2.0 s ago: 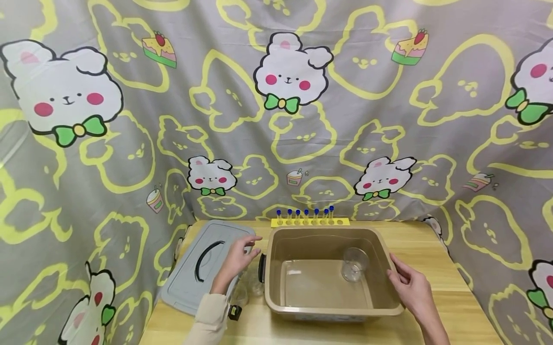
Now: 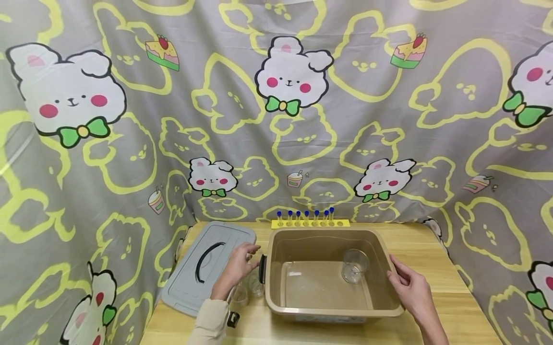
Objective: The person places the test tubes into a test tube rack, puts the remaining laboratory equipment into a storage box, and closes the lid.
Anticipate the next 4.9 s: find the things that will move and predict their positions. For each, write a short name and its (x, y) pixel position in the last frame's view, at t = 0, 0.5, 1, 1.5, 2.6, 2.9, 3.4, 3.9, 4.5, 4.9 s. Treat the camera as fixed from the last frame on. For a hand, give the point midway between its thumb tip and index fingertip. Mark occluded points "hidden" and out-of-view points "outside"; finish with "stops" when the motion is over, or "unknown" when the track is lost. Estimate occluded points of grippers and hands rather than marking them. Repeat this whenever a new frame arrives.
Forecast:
narrow clear glass beaker: (253, 261) (251, 251) (250, 238) (254, 230) (305, 230) (317, 234) (328, 245) (335, 255) (337, 260) (337, 262)
left hand: (259, 257) (257, 248) (256, 236) (261, 225) (310, 221) (324, 227) (334, 243) (338, 253) (339, 259) (337, 260)

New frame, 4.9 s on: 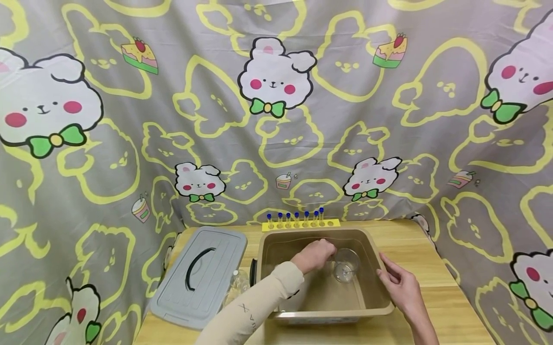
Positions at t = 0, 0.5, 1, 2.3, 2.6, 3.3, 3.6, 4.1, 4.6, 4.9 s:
left hand: (328, 261) (330, 260) (328, 258) (256, 240) (247, 251) (240, 269) (241, 271) (239, 273) stops

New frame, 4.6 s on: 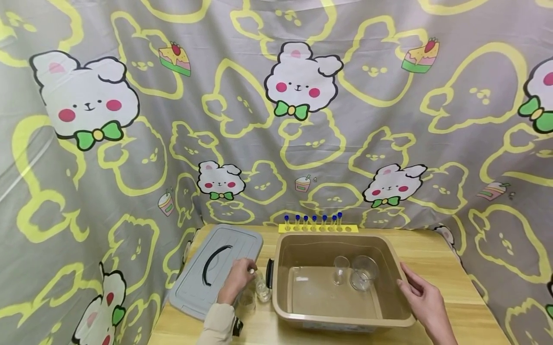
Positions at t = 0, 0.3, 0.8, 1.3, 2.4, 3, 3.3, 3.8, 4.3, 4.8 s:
round glass alcohol lamp with white top: (257, 279) (256, 279) (256, 275) (252, 264) (261, 243) (290, 238) (303, 241) (315, 249) (319, 259) (323, 266)
left hand: (255, 274) (255, 274) (254, 271) (249, 261) (261, 239) (290, 234) (306, 236) (317, 244) (320, 254) (323, 259)

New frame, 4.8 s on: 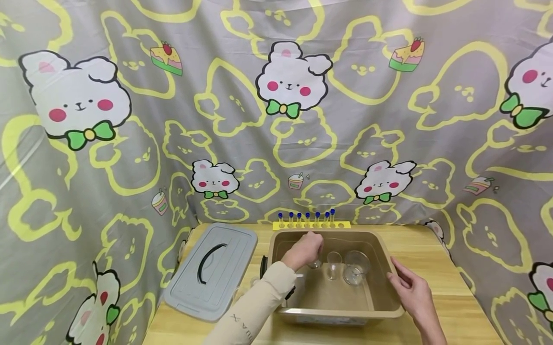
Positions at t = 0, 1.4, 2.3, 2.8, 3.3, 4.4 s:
left hand: (316, 255) (319, 263) (322, 249) (300, 235) (265, 232) (242, 271)

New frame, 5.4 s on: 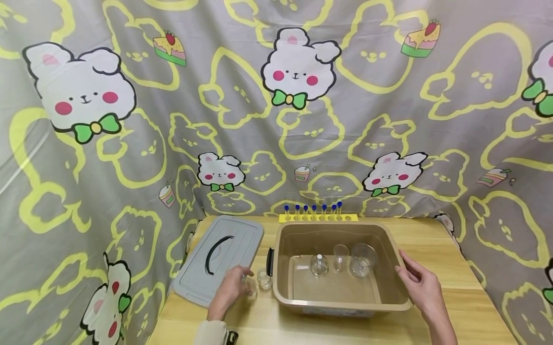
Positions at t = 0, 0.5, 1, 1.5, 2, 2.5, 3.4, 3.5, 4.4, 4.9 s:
small clear glass beaker: (249, 287) (249, 287) (242, 279) (237, 256) (249, 241) (278, 234) (336, 246) (340, 250) (358, 267) (357, 276)
left hand: (252, 287) (252, 289) (245, 279) (243, 254) (255, 238) (283, 230) (342, 251) (346, 254) (363, 271) (360, 281)

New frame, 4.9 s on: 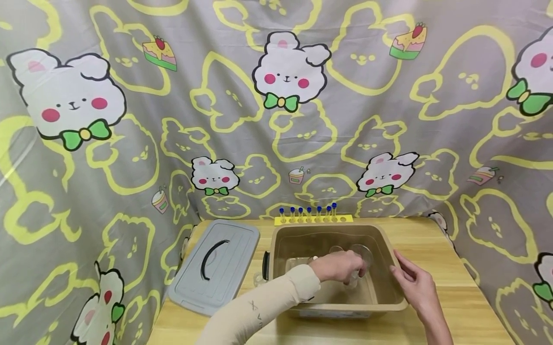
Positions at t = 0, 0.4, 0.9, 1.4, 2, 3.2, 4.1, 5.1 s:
small clear glass beaker: (353, 277) (352, 282) (354, 288) (353, 290) (353, 291) stops
left hand: (355, 281) (354, 284) (359, 289) (356, 292) (358, 292) (327, 239) (272, 231) (260, 267)

